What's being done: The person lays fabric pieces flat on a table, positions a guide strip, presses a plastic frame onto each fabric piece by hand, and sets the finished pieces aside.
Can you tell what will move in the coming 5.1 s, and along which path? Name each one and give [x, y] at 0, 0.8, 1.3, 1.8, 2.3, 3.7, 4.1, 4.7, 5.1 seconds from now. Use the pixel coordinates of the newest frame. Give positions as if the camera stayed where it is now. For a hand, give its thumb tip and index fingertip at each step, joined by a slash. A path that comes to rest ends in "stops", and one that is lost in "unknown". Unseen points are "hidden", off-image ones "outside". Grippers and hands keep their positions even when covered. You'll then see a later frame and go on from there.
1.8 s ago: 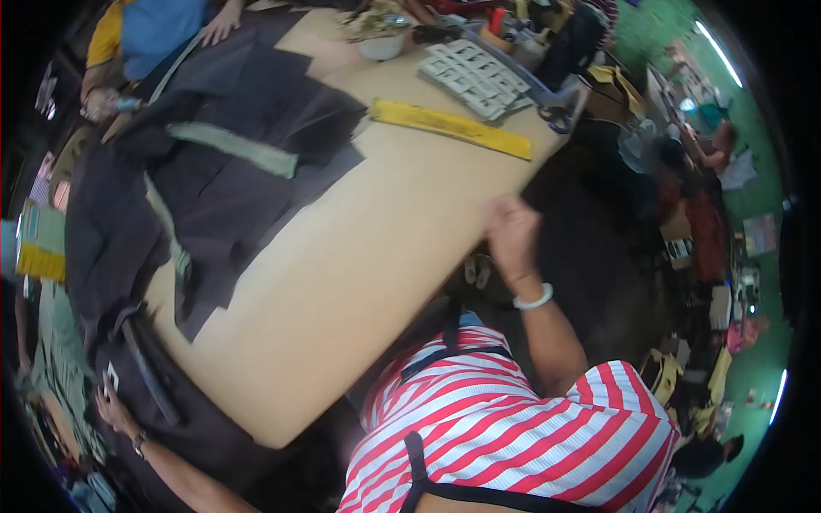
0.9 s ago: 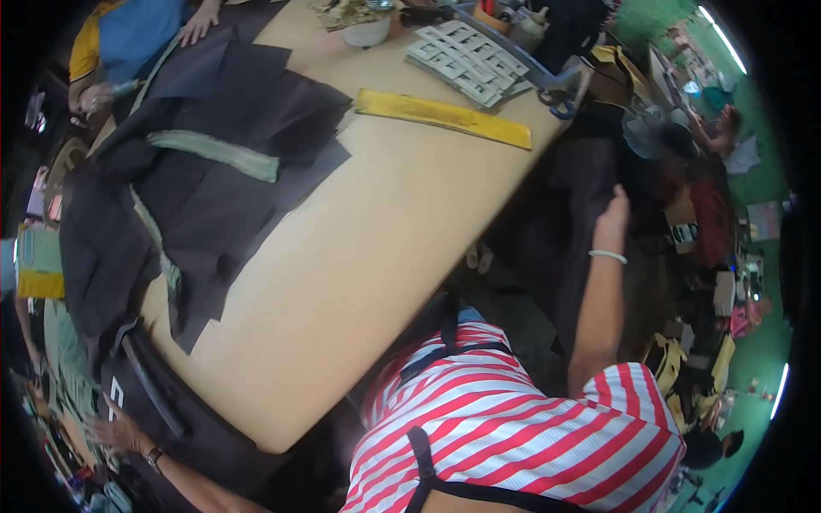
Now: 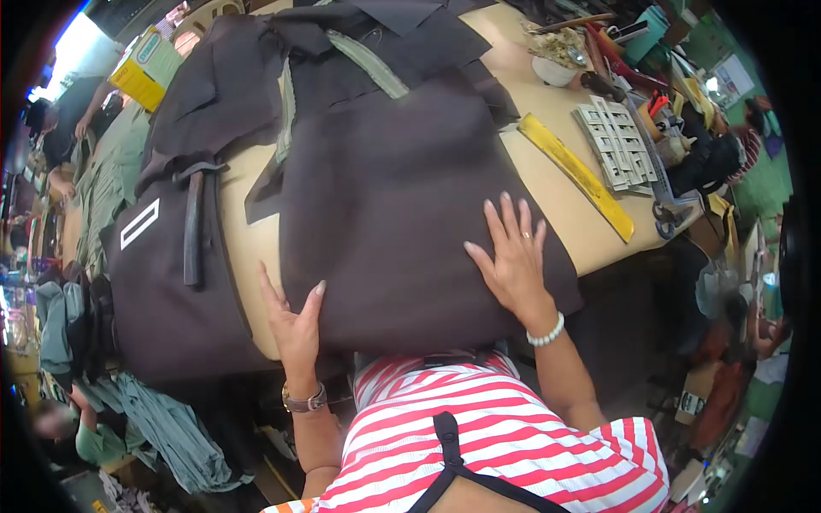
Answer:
yellow guide strip: [580, 174] [580, 174] [581, 176] [487, 201] [427, 249] [428, 235] stops
dark fabric piece: [404, 224] [422, 269] [419, 277] [412, 289] [432, 297] stops
left hand: [321, 285]/[263, 256] [458, 339]/[450, 279] [448, 328]/[466, 276] [468, 330]/[477, 279] [367, 303]/[333, 266] [352, 286]/[338, 259] [350, 293]/[335, 272] stops
right hand: [469, 248]/[490, 205] [475, 245]/[496, 207] [613, 228]/[628, 224] [641, 224]/[652, 198] [524, 231]/[539, 208] [530, 232]/[534, 211] [519, 232]/[516, 218] [516, 234]/[514, 222] [513, 236]/[515, 222]

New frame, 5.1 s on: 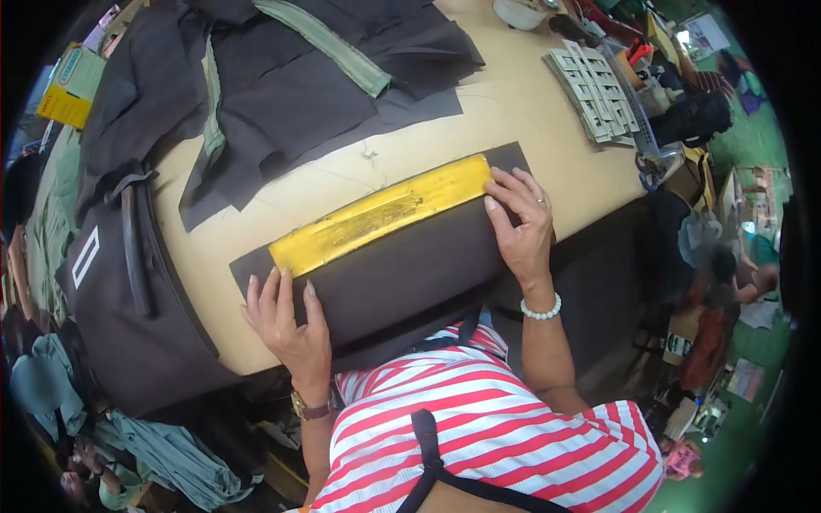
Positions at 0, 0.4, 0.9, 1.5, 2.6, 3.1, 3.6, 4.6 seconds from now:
yellow guide strip: [382, 213] [386, 211] [380, 212] [377, 212] [402, 203] [389, 211] [378, 215] [389, 210]
white rectangular plastic frame: hidden hidden hidden hidden [629, 69] [451, 172] [409, 243] [396, 250]
left hand: [306, 291]/[288, 269] [303, 292]/[289, 270] [306, 291]/[291, 273] [305, 288]/[293, 273] [312, 250]/[304, 252] [305, 247]/[308, 228] [318, 273]/[304, 213] [324, 278]/[311, 213]
right hand: [489, 202]/[490, 185] [490, 203]/[491, 185] [489, 201]/[490, 183] [486, 197]/[488, 184] [636, 106]/[635, 104] [524, 202]/[515, 166] [458, 221]/[463, 181] [461, 220]/[469, 193]

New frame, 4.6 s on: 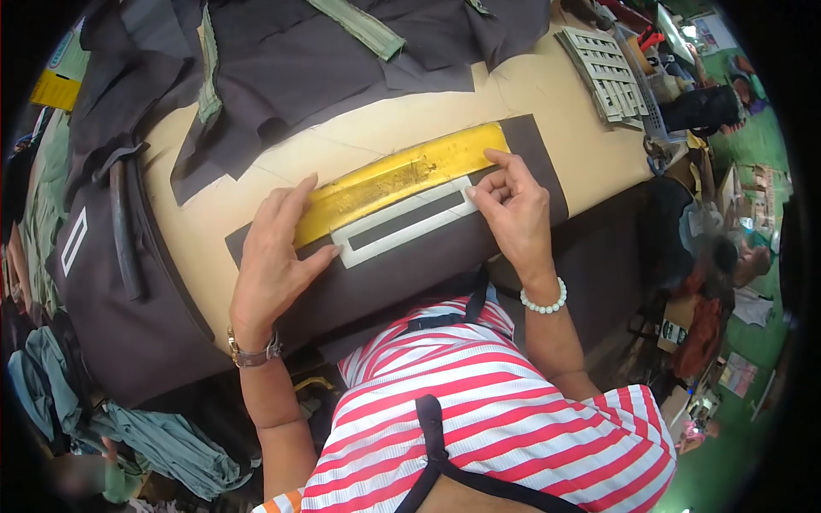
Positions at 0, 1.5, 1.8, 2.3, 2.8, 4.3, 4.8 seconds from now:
yellow guide strip: [400, 177] [403, 171] [399, 166] [540, 147] [589, 149] stops
dark fabric piece: [410, 267] [410, 267] [410, 267] [410, 267] [410, 267] [140, 361] [157, 302]
white rectangular plastic frame: [405, 221] [408, 218] [408, 220] [409, 219] [409, 219] [64, 401] [74, 247]
left hand: [328, 250]/[316, 179] [323, 289]/[354, 253] [337, 298]/[344, 261] [347, 293]/[346, 259] [345, 287]/[348, 255] [82, 470]/[77, 468] [61, 295]/[50, 290]
right hand: [475, 189]/[483, 162] [440, 251]/[455, 202] [510, 156]/[531, 121] [546, 164]/[555, 145] [689, 474]/[636, 483] [53, 278]/[44, 296] [119, 196]/[101, 174]

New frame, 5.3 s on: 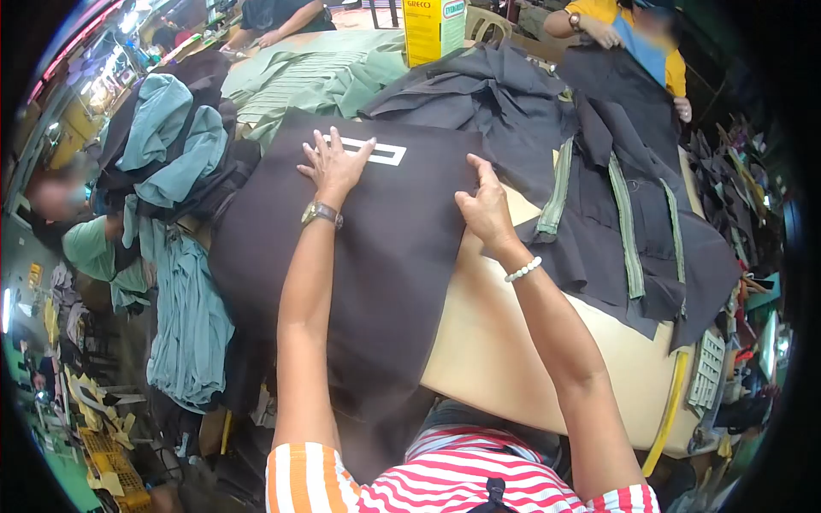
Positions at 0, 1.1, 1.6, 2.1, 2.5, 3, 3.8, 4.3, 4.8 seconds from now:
yellow guide strip: [670, 413] [670, 413] [670, 413] [641, 408] [661, 414] [688, 480] [703, 435] stops
dark fabric piece: [353, 256] [371, 243] [377, 270] stops
dark fabric piece: outside outside outside outside outside outside outside [606, 512] [653, 484]
white rectangular plastic frame: [364, 151] [359, 147] [331, 137] [327, 134] hidden hidden hidden [325, 131] [386, 157]
left hand: [374, 142]/[329, 129] [406, 152]/[358, 134] [371, 143]/[357, 121] [352, 146]/[356, 125] [341, 142]/[360, 129] unknown
right hand: [464, 195]/[473, 158] [502, 157]/[526, 131] [549, 345]/[566, 323] [625, 462]/[633, 461] [665, 459]/[663, 456] [671, 512]/[679, 500] [700, 439]/[700, 442] [623, 469]/[627, 467] [691, 496]/[691, 481]

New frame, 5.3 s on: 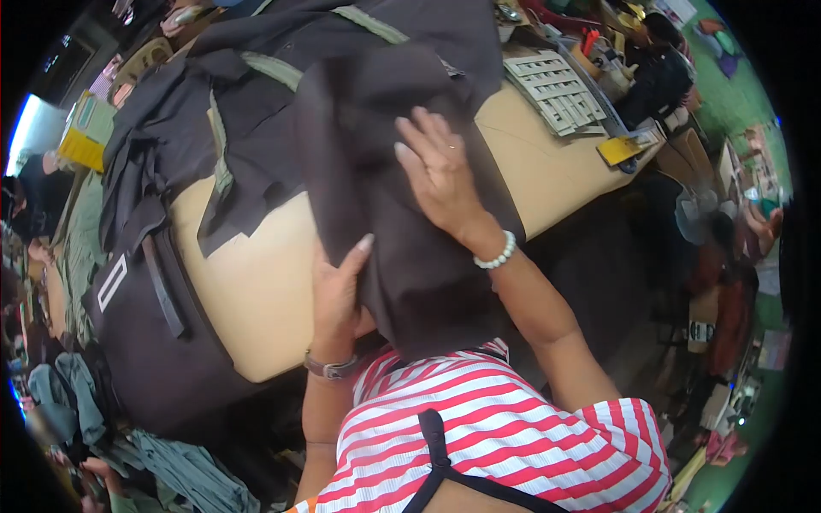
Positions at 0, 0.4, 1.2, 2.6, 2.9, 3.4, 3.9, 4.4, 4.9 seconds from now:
yellow guide strip: [622, 149] [622, 149] [622, 149] [622, 149] [389, 253] [372, 254] [383, 242] [374, 240] [374, 238]
dark fabric piece: [404, 205] [373, 238] [393, 252] [394, 286] stops
left hand: [372, 238]/[347, 211] [274, 295]/[236, 270] [414, 302]/[382, 250] [424, 317]/[409, 287] [320, 307]/[271, 278] [315, 325]/[269, 302] [310, 306]/[292, 289] stops
right hand: [398, 153]/[404, 118] [462, 237]/[481, 193] [439, 231]/[461, 184] [468, 186]/[481, 160] [475, 206]/[478, 175] [455, 203]/[452, 170] [465, 213]/[458, 200] stops

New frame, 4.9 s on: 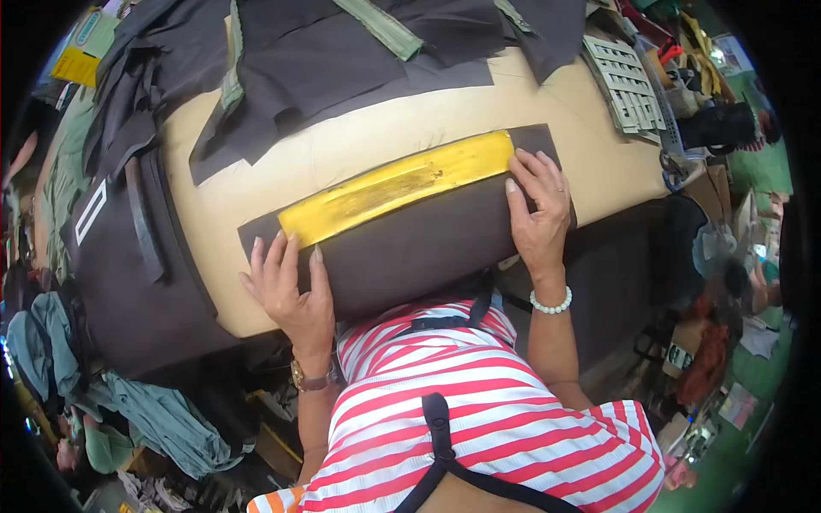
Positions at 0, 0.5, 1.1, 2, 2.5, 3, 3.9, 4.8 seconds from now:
yellow guide strip: [398, 185] [393, 186] [402, 183] [380, 189] [410, 178] [453, 173] [434, 177] [395, 179]
white rectangular plastic frame: hidden hidden hidden hidden hidden hidden [626, 56] [436, 204]
left hand: [311, 256]/[296, 234] [314, 256]/[297, 237] [310, 256]/[299, 234] [312, 254]/[301, 237] [317, 254]/[303, 230] [339, 256]/[328, 217] [341, 257]/[328, 217] [315, 223]/[320, 212]

